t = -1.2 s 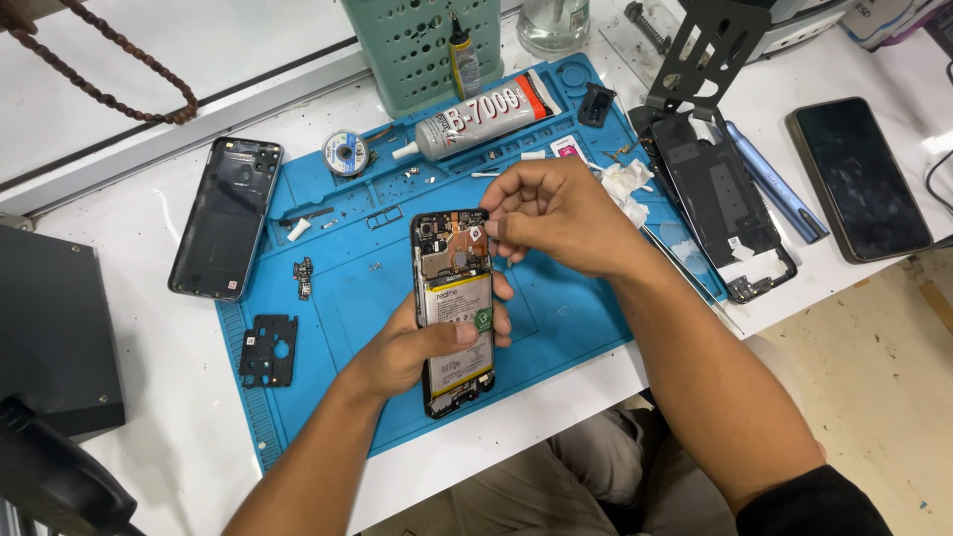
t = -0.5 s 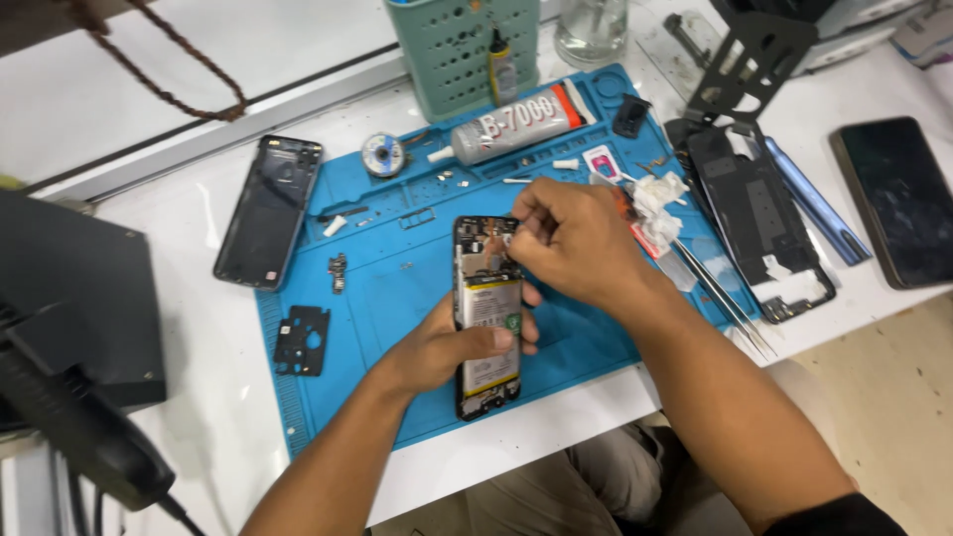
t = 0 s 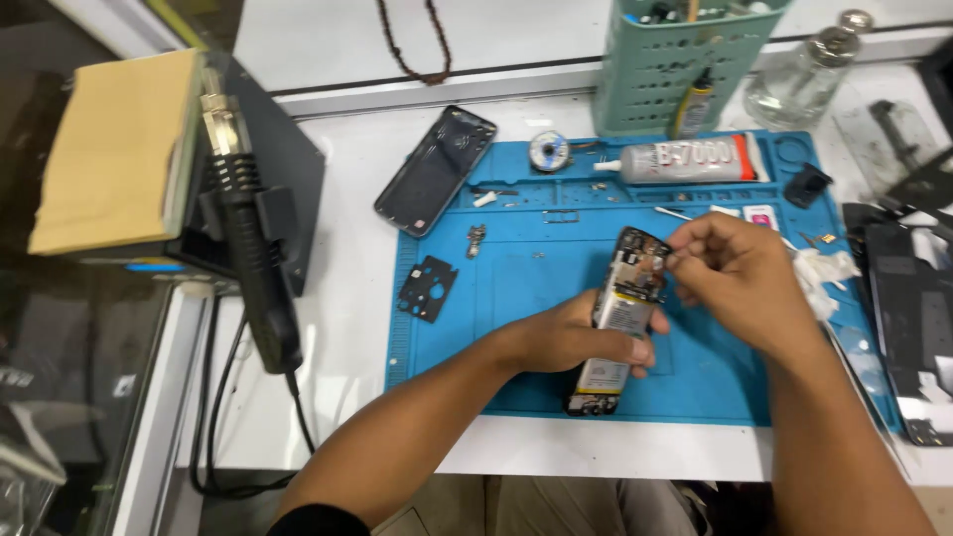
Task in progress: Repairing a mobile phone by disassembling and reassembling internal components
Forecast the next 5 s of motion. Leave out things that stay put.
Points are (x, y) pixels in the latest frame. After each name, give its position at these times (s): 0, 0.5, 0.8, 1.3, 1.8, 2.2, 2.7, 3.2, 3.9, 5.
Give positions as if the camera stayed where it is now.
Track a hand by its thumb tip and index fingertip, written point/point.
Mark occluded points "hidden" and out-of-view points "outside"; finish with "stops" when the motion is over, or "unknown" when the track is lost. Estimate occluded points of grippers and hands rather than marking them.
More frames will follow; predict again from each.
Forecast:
left hand: (645, 354)/(663, 332) (648, 354)/(666, 338) (648, 355)/(668, 334) (650, 362)/(665, 347) (648, 359)/(667, 339) (651, 355)/(670, 333) (651, 349)/(673, 326) (646, 350)/(668, 325) (649, 349)/(674, 326) (651, 342)/(690, 315)
right hand: (681, 262)/(672, 249) (688, 260)/(679, 247) (692, 266)/(681, 243) (689, 274)/(676, 246) (687, 273)/(669, 254) (697, 280)/(682, 265) (687, 279)/(668, 268) (690, 285)/(665, 267) (695, 295)/(665, 267) (688, 270)/(671, 266)

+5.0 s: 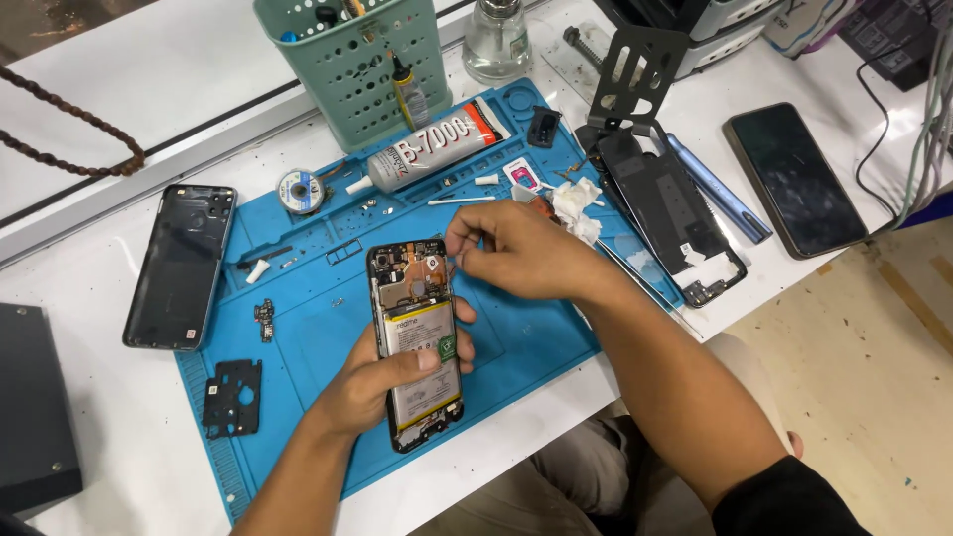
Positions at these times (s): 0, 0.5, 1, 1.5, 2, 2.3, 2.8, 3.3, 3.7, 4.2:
opened phone body with battery: (415, 342) (403, 332) (357, 308) (401, 293) (396, 295) (383, 292) (380, 295) (387, 298) (392, 298) (386, 305)
phone motherboard: (411, 275) (393, 266) (358, 270) (395, 262) (428, 256) (419, 263) (412, 254) (414, 258) stops
left hand: (437, 354)/(468, 304) (422, 346)/(450, 289) (404, 324)/(352, 252) (432, 318)/(340, 238) (432, 316)/(332, 241) (426, 307)/(332, 238) (433, 315)/(337, 239) (435, 323)/(349, 243) (438, 323)/(354, 243) (440, 329)/(345, 245)
right hand: (463, 254)/(450, 256) (449, 235)/(441, 228) (433, 227)/(391, 243) (442, 216)/(395, 246) (439, 214)/(396, 247) (414, 255)/(393, 248) (416, 266)/(395, 244) stops

